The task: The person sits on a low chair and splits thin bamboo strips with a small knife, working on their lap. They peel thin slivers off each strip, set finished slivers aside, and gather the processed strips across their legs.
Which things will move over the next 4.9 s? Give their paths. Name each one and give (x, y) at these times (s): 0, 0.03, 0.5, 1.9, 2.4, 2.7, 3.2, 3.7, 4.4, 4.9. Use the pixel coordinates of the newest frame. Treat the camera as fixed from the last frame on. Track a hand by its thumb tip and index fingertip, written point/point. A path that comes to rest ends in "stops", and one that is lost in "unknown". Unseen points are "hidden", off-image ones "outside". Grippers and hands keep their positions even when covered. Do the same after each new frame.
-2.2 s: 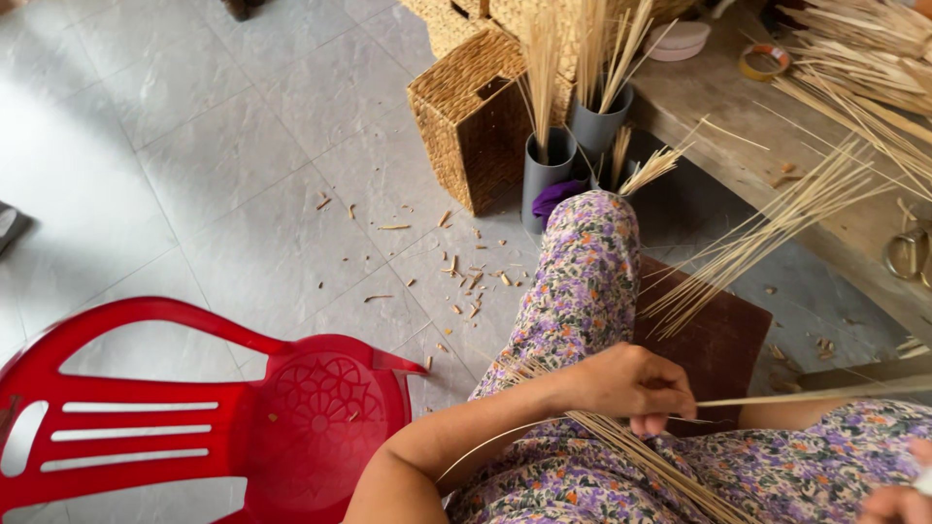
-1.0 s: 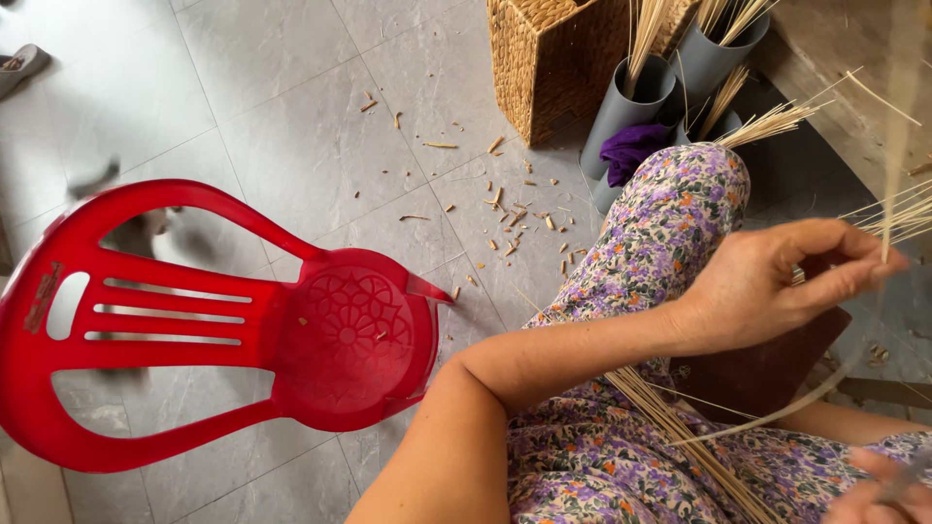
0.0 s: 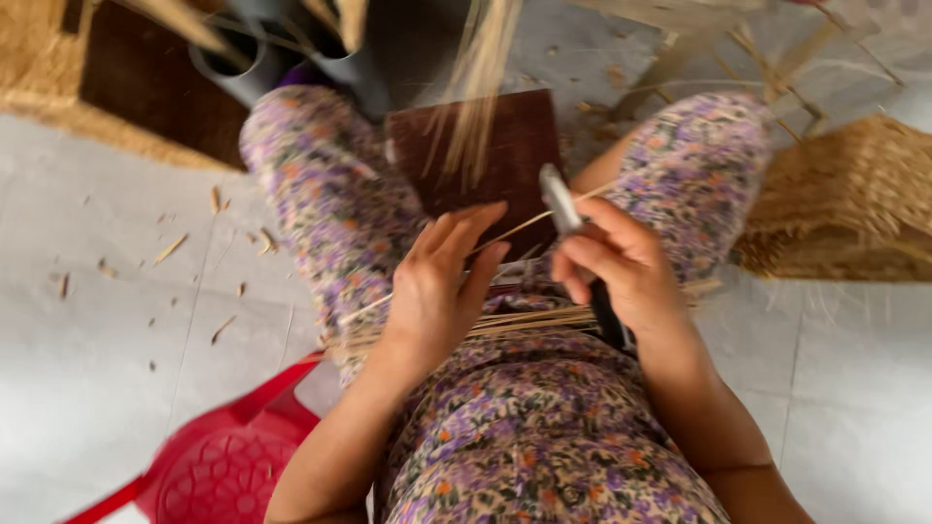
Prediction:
small knife with black handle: (582, 255) (584, 255) (661, 230) (699, 222) (696, 191) (711, 197) (710, 232) (695, 190) (658, 227) (689, 213)
thin bamboo strip: (495, 240) (524, 227) (628, 193) hidden (456, 45) hidden hidden hidden hidden hidden
thin bamboo strip: hidden hidden hidden hidden hidden hidden hidden (398, 175) (593, 150) (622, 190)
left hand: (493, 245)/(495, 215) (500, 245)/(503, 218) (470, 275)/(483, 269) unknown
right hand: (574, 245)/(562, 203) (575, 243)/(563, 201) (657, 207)/(650, 171) (725, 169)/(720, 180) (705, 160)/(689, 141) (722, 165)/(710, 156) (731, 177)/(727, 202) (691, 158)/(700, 117) (648, 218)/(633, 131) (675, 193)/(694, 131)

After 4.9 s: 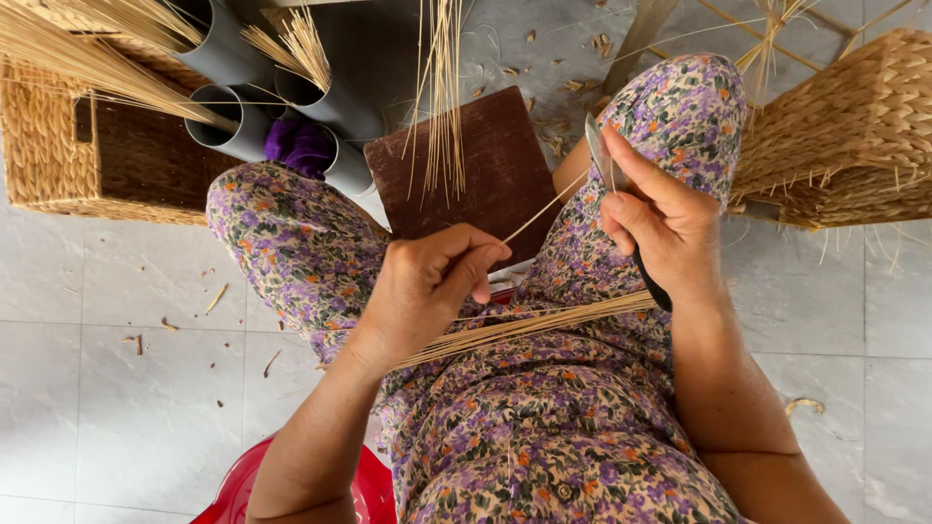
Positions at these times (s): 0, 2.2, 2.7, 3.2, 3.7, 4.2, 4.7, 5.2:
small knife with black handle: (623, 215) (615, 110) (613, 113) (616, 120) (757, 227) (764, 246) (595, 267) (650, 219)
thin bamboo strip: hidden hidden hidden hidden hidden (531, 273) (566, 218) (562, 182)
right hand: (606, 198)/(611, 136) (605, 70)/(596, 64) (603, 75)/(587, 65) (615, 67)/(599, 63) (790, 157)/(802, 184) (798, 200)/(780, 183) (582, 245)/(569, 209) (654, 186)/(650, 161)

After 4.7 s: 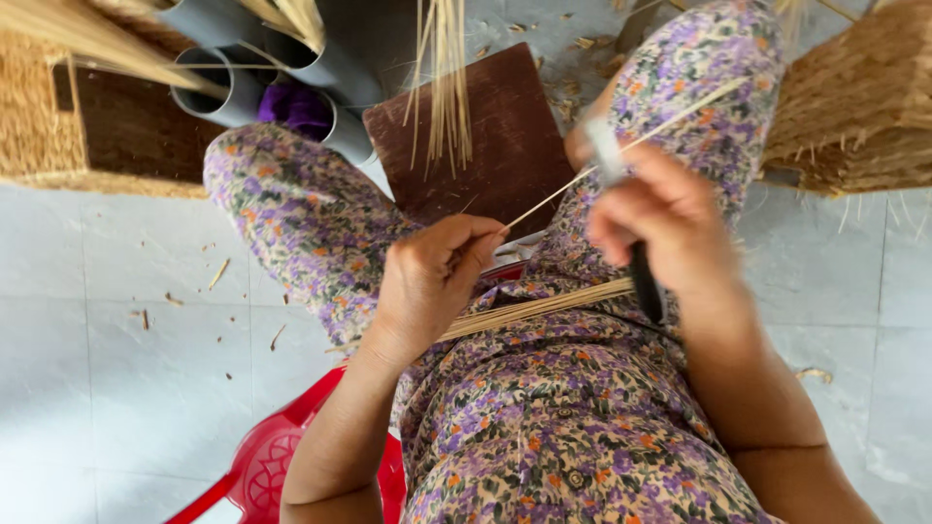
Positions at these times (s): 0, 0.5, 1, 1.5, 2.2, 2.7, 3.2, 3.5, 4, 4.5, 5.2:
small knife with black handle: (626, 218) (683, 166) (681, 172) (608, 201) (729, 157) (607, 213) (643, 217) (602, 218) (693, 121) (631, 162) (585, 241)
thin bamboo strip: (597, 164) (592, 124) (634, 116) (602, 130) (531, 174) (564, 178) (573, 126) (547, 193) (544, 123) (567, 163) (576, 164)
left hand: (494, 238)/(495, 229) (430, 179)/(425, 170) (348, 188)/(344, 177) (518, 215)/(515, 208) (452, 257)/(457, 260) (485, 255)/(487, 257) (483, 250)/(495, 254) (502, 244)/(515, 247) (477, 233)/(489, 239) (495, 241)/(508, 245) (495, 266)/(508, 270)
right hand: (613, 194)/(598, 156) (690, 129)/(686, 102) (689, 131)/(682, 95) (596, 170)/(577, 133) (730, 109)/(730, 71) (591, 189)/(572, 161) (632, 191)/(615, 150) (584, 189)/(562, 164) (691, 101)/(681, 64) (635, 144)/(612, 116) (565, 220)/(544, 197)

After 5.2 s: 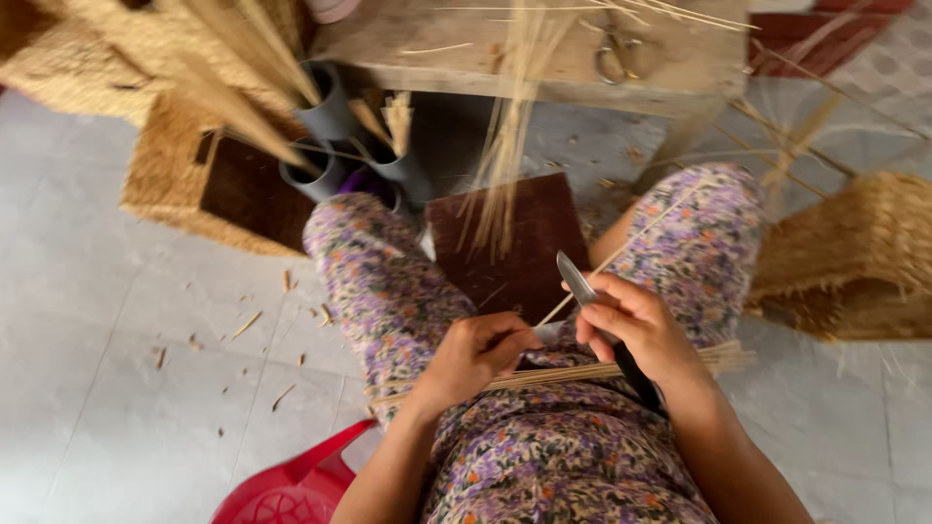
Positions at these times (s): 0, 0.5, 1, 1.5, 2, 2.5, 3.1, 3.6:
small knife with black handle: (606, 330) (707, 308) (648, 320) (597, 338) (708, 303) (588, 342) (621, 321) (621, 315)
thin bamboo strip: (604, 262) (562, 264) (580, 304) (581, 285) (465, 244) (477, 278) (558, 280) (587, 278)
left hand: (526, 336)/(536, 343) (498, 342)/(507, 351) (512, 357)/(517, 366) (512, 346)/(520, 352) (460, 307)/(471, 311) (500, 282)/(502, 273) (522, 294)/(528, 275) (530, 321)/(533, 316)
right hand: (590, 309)/(573, 288) (709, 268)/(699, 231) (638, 293)/(619, 272) (584, 321)/(565, 282) (712, 262)/(704, 234) (570, 327)/(553, 280) (612, 305)/(603, 260) (613, 294)/(596, 265)

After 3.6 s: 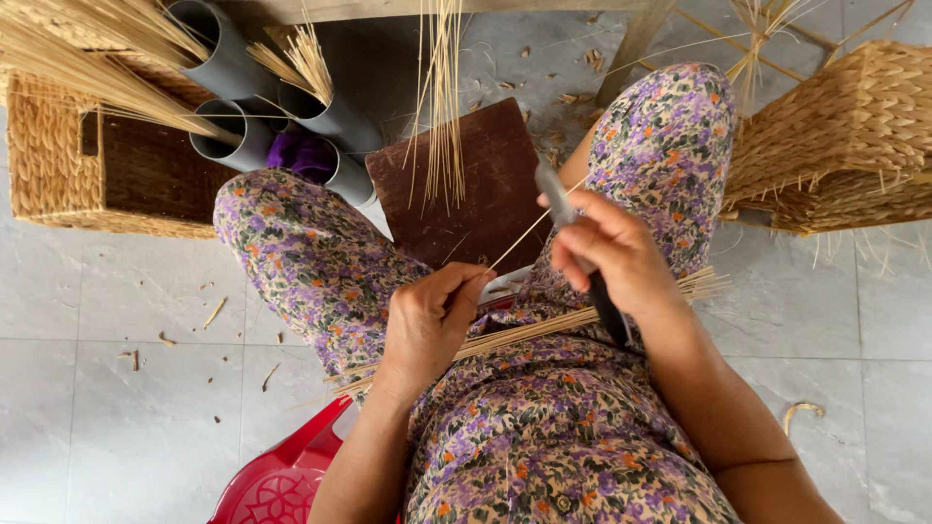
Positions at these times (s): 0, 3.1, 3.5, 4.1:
small knife with black handle: (581, 255) (595, 115) (589, 111) (592, 128)
right hand: (570, 233)/(549, 203) (587, 86)/(580, 85) (582, 84)/(574, 82) (591, 81)/(588, 87)

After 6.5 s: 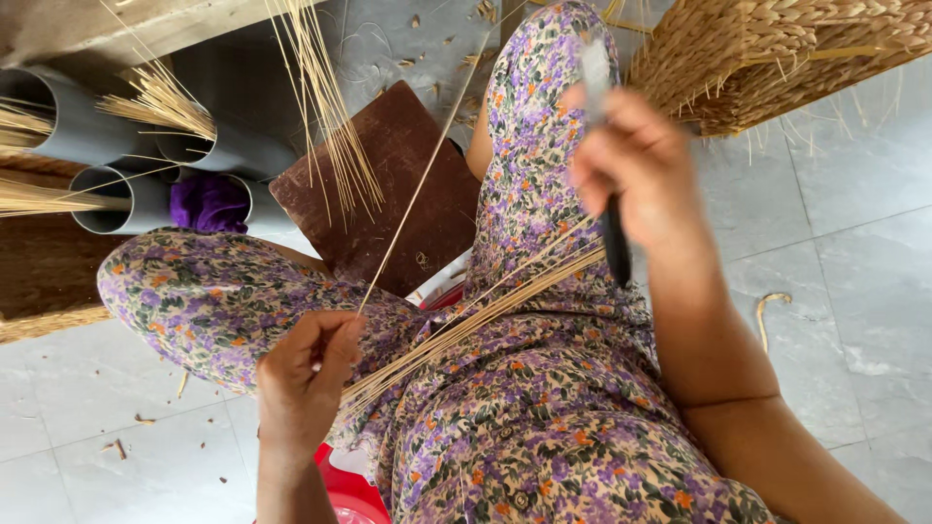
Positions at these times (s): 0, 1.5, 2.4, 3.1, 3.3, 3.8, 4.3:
small knife with black handle: (606, 167) (501, 245) (509, 234) (528, 236) (499, 251) (501, 246) (507, 239)
thin bamboo strip: (418, 189) (455, 216) (467, 215) (464, 201) (468, 195) (471, 193) (475, 187)
left hand: (358, 326)/(359, 320) (406, 313)/(405, 309) (418, 309)/(428, 305) (421, 297)/(429, 300) (429, 287)/(438, 284) (430, 283)/(435, 281) (428, 281)/(428, 275)
right hand: (582, 147)/(560, 112) (481, 231)/(459, 209) (476, 228)/(456, 209) (508, 214)/(480, 177) (475, 244)/(449, 225) (477, 234)/(453, 218) (481, 235)/(454, 204)

